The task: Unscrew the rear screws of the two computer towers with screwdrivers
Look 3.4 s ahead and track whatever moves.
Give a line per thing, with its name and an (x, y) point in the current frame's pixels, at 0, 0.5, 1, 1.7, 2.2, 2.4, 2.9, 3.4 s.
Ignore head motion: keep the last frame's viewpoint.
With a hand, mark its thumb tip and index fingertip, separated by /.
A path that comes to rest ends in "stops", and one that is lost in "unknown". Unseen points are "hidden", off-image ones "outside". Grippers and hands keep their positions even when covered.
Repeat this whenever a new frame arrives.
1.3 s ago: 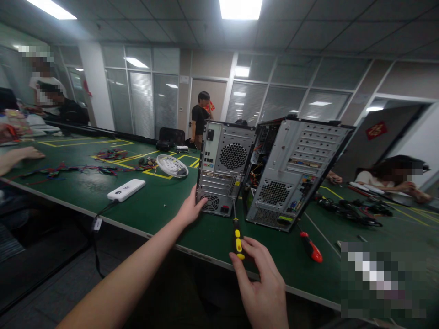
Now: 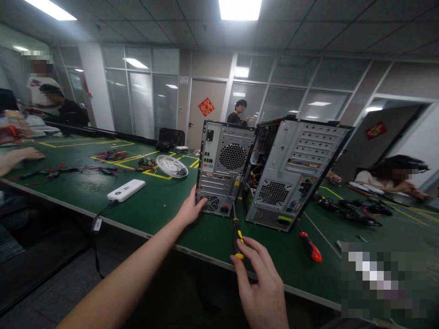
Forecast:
right hand: (239, 256)/(236, 244) (239, 254)/(238, 243) (243, 254)/(236, 243) (244, 258)/(233, 240) (244, 257)/(234, 242) (244, 257)/(233, 242) (239, 247)/(240, 228) (237, 226)/(238, 225)

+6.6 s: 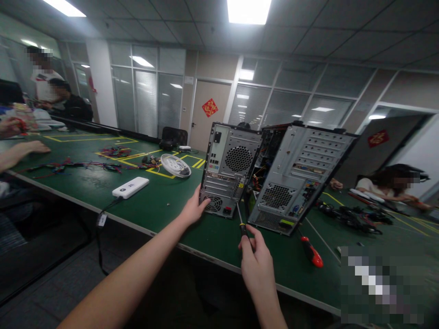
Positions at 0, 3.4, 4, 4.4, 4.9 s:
black and yellow screwdriver: (244, 231) hidden (247, 253) (253, 252) (241, 275)
left hand: (209, 199)/(203, 183) (190, 190)/(187, 184) (170, 205)/(170, 205) (183, 200)/(182, 200) (209, 225)/(208, 222)

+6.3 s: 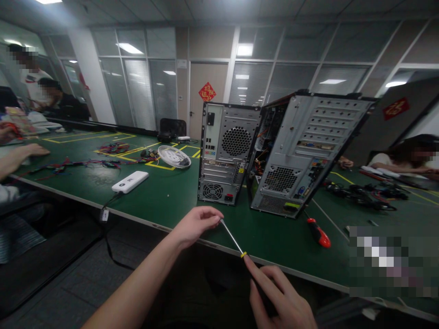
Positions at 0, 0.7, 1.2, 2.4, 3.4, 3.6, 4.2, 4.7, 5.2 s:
black and yellow screwdriver: (245, 257) (245, 244) (246, 235) (241, 229) (240, 226) stops
small screw: (222, 220) (228, 211) (234, 208) hidden hidden hidden hidden hidden hidden
left hand: (223, 219)/(223, 217) (232, 209)/(225, 206) (235, 208)/(235, 207) (233, 206)/(230, 204) (230, 203)/(230, 203) (228, 203)/(229, 203) (227, 207)/(228, 203) (229, 209)/(233, 204) unknown
right hand: (256, 284)/(244, 256) (251, 267)/(244, 242) (251, 255)/(243, 234) (244, 243)/(240, 226) (243, 237)/(240, 222) (243, 237)/(240, 222) (240, 239)/(238, 225) stops

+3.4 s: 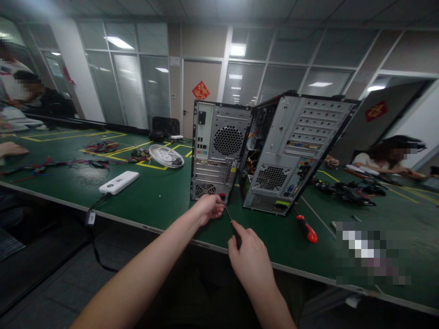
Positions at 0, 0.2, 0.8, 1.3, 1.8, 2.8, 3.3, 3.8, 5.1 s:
right hand: (235, 235)/(232, 220) (235, 235)/(232, 221) (233, 238)/(230, 223) (232, 238)/(230, 223) (232, 238)/(230, 223) (232, 238)/(229, 223) (233, 238)/(230, 223) (233, 237)/(231, 223) (234, 236)/(231, 233)

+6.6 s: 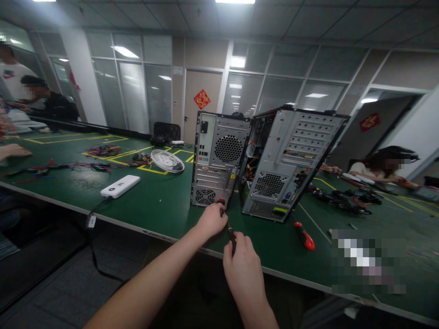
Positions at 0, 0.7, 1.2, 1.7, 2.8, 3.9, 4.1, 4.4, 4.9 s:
black and yellow screwdriver: (231, 232) (231, 233) (231, 232) (232, 232) (231, 232) (231, 234) (230, 238) (231, 241) (231, 243)
left hand: (224, 214)/(226, 210) (224, 215)/(224, 209) (224, 215)/(226, 210) (224, 215)/(227, 210) (224, 215)/(226, 210) (231, 225)/(235, 228) (230, 225)/(234, 226) (230, 226)/(234, 226) (230, 231)/(233, 227)
right hand: (233, 243)/(231, 237) (233, 242)/(230, 238) (233, 242)/(230, 237) (233, 242)/(230, 237) (233, 241)/(230, 238) (232, 238)/(231, 239) (229, 250)/(230, 244) (232, 261)/(229, 254) (231, 257)/(228, 247)

